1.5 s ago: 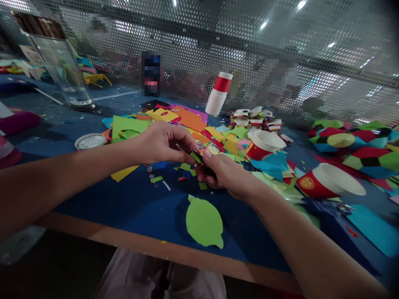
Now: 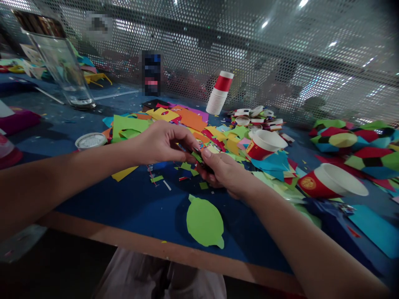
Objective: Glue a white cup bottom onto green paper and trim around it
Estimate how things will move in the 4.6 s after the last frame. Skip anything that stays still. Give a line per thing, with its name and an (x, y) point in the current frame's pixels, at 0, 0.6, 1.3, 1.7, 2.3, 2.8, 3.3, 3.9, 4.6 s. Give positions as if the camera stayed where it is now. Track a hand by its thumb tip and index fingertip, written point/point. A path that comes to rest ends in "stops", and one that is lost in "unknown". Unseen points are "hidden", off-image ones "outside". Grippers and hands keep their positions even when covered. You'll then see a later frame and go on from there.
small green paper piece: (197, 156) (197, 155) (197, 155) (197, 154) (195, 144) (194, 152) (195, 153) (197, 154) (199, 158)
small dark scissors: (204, 164) (204, 162) (204, 164) (205, 162) (230, 140) (212, 146) (213, 147) (214, 146) (216, 145)
left hand: (193, 159)/(196, 154) (193, 158)/(197, 153) (194, 158)/(197, 154) (194, 157)/(196, 151) (194, 148)/(194, 139) (191, 158)/(198, 145) (196, 158)/(200, 145) (196, 159)/(199, 146) (200, 158)/(194, 160)
right hand: (194, 145)/(202, 176) (194, 144)/(202, 176) (193, 146)/(202, 176) (199, 144)/(202, 177) (205, 143)/(209, 145) (197, 157)/(201, 160) (197, 154)/(199, 157) (197, 154)/(202, 157) (196, 154)/(205, 157)

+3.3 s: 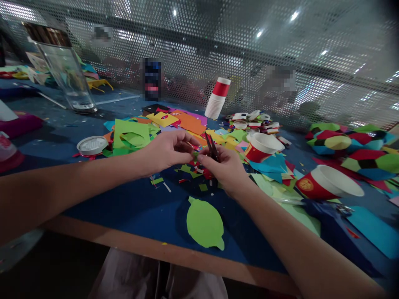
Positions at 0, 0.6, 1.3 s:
left hand: (196, 160)/(199, 148) (196, 161)/(199, 148) (200, 160)/(194, 162)

